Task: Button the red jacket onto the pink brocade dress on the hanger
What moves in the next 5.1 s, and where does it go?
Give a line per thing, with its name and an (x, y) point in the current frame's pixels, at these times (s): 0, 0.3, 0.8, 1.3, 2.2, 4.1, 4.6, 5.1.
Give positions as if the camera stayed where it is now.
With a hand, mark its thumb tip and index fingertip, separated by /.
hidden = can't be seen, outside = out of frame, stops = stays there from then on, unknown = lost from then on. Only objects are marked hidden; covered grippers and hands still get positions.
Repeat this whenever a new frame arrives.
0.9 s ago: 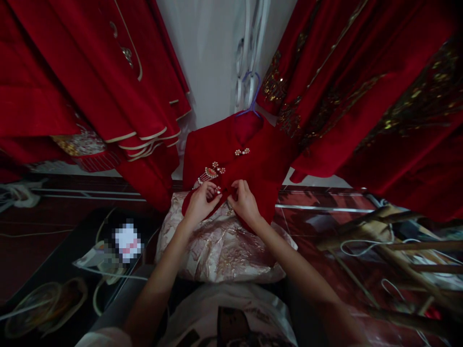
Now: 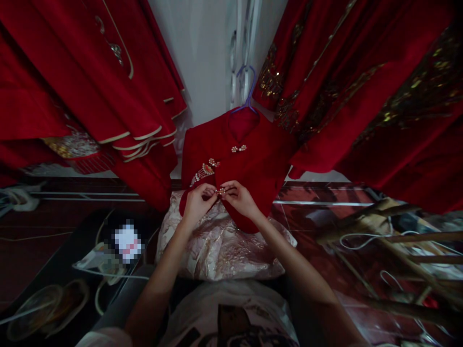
red jacket with gold clasps: (234, 167) (234, 167) (234, 168) (234, 168) (234, 167) (234, 151) (238, 133) (288, 181)
pink brocade dress: (221, 244) (221, 244) (221, 244) (221, 244) (221, 244) (221, 244) (221, 244) (234, 217)
left hand: (216, 194)/(216, 191) (220, 196)/(218, 193) (216, 195)/(217, 190) (215, 194)/(214, 189) (218, 184)/(217, 183) unknown
right hand: (221, 195)/(222, 188) (223, 193)/(220, 189) (224, 193)/(220, 189) (234, 186)/(231, 184) (225, 196)/(229, 194) (238, 138)/(257, 136) (268, 124)/(277, 135) unknown

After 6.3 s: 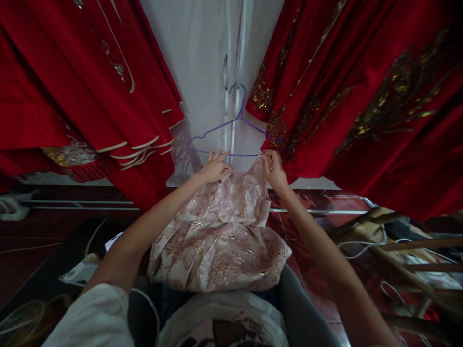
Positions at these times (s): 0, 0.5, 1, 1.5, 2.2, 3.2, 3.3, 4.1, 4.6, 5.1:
left hand: (231, 171)/(229, 172) (228, 177)/(226, 179) (231, 177)/(228, 179) (202, 154)/(198, 155) (182, 152)/(181, 154) unknown
right hand: (264, 159)/(262, 159) (289, 158)/(278, 151) (286, 138)/(284, 141) (277, 136)/(277, 138) stops

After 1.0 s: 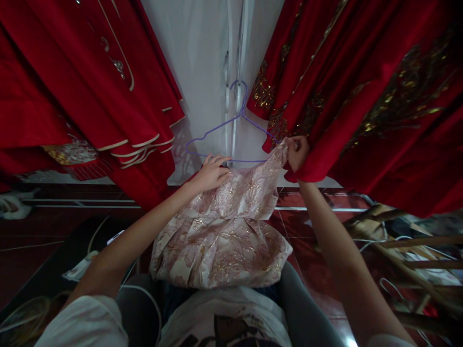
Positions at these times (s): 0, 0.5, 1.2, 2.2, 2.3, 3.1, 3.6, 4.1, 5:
red jacket with gold clasps: hidden hidden hidden hidden hidden (174, 186) (175, 180) (168, 179) (183, 162)
left hand: (232, 176)/(229, 178) (204, 152)/(199, 153) (183, 151)/(182, 152) unknown
right hand: (288, 136)/(286, 139) (278, 134)/(279, 136) stops

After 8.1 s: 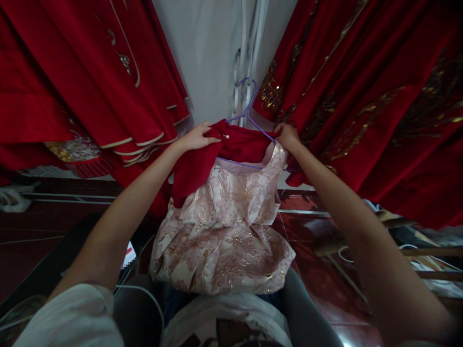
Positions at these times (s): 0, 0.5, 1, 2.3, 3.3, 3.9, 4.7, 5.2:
red jacket with gold clasps: (217, 152) (240, 151) (237, 159) (241, 172) stops
left hand: (221, 141)/(220, 141) (223, 146)/(223, 146) (225, 172)/(231, 170) (234, 172)/(238, 168) (245, 170)/(246, 171) (237, 172)/(236, 166) (242, 166)/(240, 163) (241, 166)/(241, 162)
right hand: (278, 140)/(275, 134) (297, 166)/(297, 160) (252, 161)/(256, 158) (242, 164)/(242, 161) (247, 162)/(240, 158) (250, 165)/(248, 161) (245, 163)/(244, 157) (243, 163)/(243, 156)

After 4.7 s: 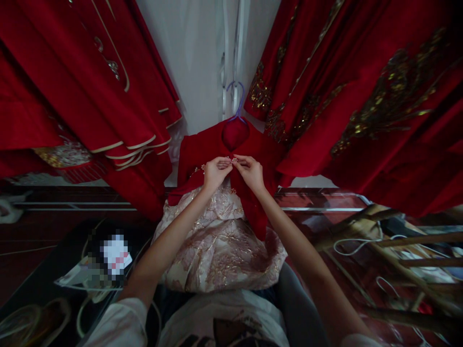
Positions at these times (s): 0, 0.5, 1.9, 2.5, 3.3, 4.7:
left hand: (232, 165)/(231, 162) (232, 165)/(232, 161) (227, 202)/(231, 197) (202, 172)/(198, 167) (203, 172)/(201, 167) (199, 191)/(198, 184)
right hand: (235, 161)/(234, 156) (234, 162)/(233, 155) (218, 181)/(220, 175) (210, 170)/(212, 165) (208, 171)/(207, 168) (219, 185)/(215, 180)

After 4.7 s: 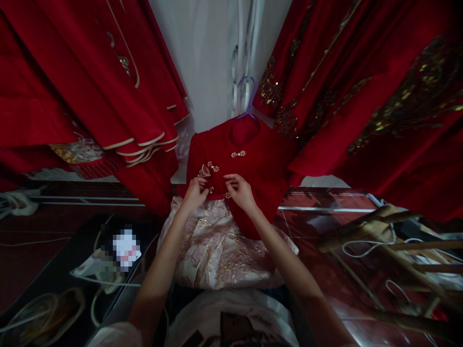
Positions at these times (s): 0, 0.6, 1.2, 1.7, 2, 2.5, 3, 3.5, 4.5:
left hand: (207, 189)/(206, 182) (216, 197)/(216, 194) (212, 192)/(213, 191) (216, 195)/(215, 192) (214, 196)/(214, 193) (217, 196)/(215, 194) (219, 194)/(215, 193) (214, 171)/(215, 165) (243, 155)/(244, 156)
right hand: (228, 183)/(224, 178) (232, 201)/(233, 195) (218, 193)/(216, 190) (220, 192)/(217, 190) (220, 193)/(217, 191) (235, 190)/(233, 187) (235, 190)/(233, 188) (236, 190)/(234, 189) (241, 187)/(239, 186)

